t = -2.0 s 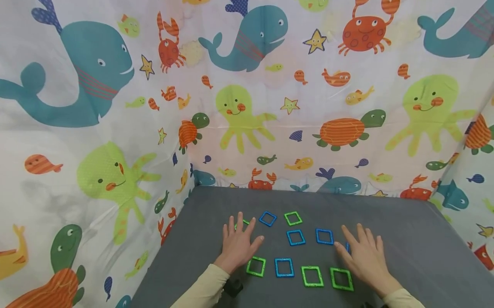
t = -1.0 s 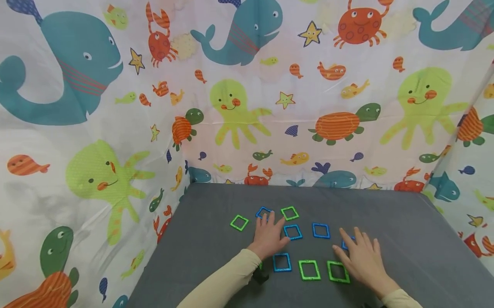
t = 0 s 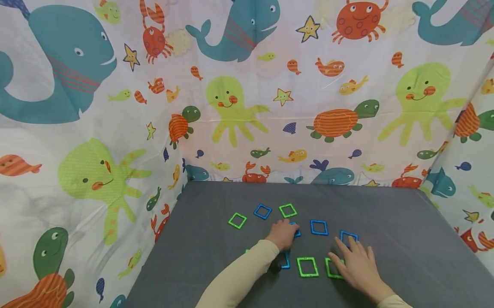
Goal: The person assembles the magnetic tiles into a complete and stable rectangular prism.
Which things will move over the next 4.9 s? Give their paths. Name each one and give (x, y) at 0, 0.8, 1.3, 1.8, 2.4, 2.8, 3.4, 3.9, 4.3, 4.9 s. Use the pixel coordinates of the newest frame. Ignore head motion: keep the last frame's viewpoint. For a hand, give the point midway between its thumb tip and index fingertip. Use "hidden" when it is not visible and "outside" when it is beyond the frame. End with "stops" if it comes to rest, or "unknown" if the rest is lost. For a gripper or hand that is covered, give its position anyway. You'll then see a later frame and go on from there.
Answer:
blue square magnetic tile: (293, 230) (285, 237) (282, 236) stops
blue square magnetic tile: (319, 228) (319, 228) (319, 228) (319, 228) (319, 227) (318, 227) (318, 227) (317, 229) (311, 232) (300, 235)
left hand: (297, 231) (287, 238) (283, 237) stops
right hand: (331, 245) (327, 247) (326, 247) (325, 238) (318, 229) (318, 227) (318, 227) (315, 230) (310, 234) (298, 236)

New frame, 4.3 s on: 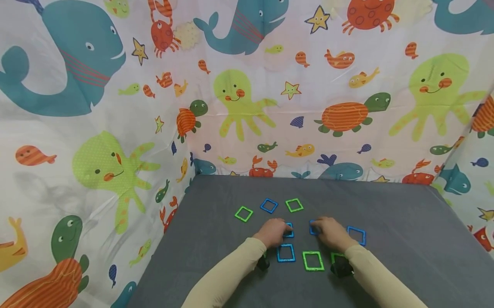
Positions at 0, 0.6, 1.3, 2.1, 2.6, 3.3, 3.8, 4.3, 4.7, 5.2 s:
blue square magnetic tile: (317, 228) (306, 230) (302, 231) stops
blue square magnetic tile: (286, 252) (286, 252) (286, 252) (286, 252) (286, 252) (286, 252) (286, 252) (289, 253) (290, 260) (289, 268)
left hand: (288, 231) (289, 231) (288, 231) (287, 232) (287, 232) (287, 232) (287, 232) (294, 252) (293, 259) (291, 269)
right hand: (316, 229) (304, 231) (300, 232) stops

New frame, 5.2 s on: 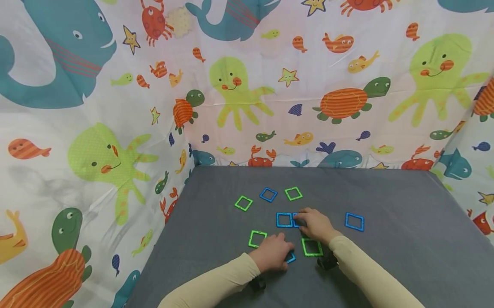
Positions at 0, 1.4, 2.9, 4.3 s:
blue square magnetic tile: (288, 256) (273, 217) stops
left hand: (290, 257) (279, 218) (279, 216) (280, 214)

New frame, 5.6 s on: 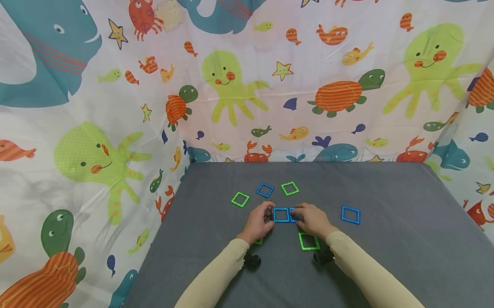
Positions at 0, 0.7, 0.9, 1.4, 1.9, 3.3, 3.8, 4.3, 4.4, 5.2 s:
right hand: (295, 216) (296, 215) (296, 213) (294, 213) (289, 198) (285, 194) (286, 196) (286, 198) (286, 198) (294, 190)

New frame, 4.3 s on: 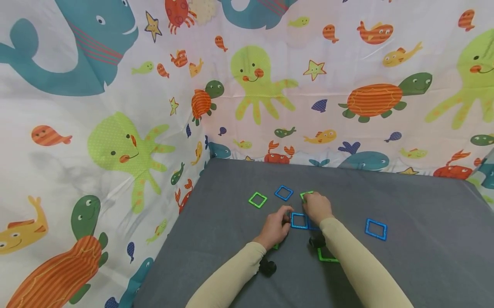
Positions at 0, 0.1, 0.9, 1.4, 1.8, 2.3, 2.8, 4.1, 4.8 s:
green square magnetic tile: (308, 197) (308, 197) (312, 197) (315, 196) (309, 199) (302, 203) (300, 206) stops
right hand: (306, 203) (306, 203) (315, 196) (319, 193) (315, 195) (306, 199) (303, 200) stops

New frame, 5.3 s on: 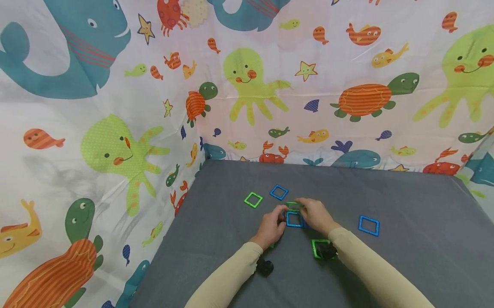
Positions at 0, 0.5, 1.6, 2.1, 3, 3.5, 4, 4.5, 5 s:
blue square magnetic tile: (369, 225) (369, 225) (369, 225) (369, 224) (368, 219) (372, 215) (373, 215) (365, 211) (341, 204)
right hand: (298, 203) (312, 200) (369, 220) (365, 225) (365, 217) (373, 212) (376, 210) (371, 207) (347, 200)

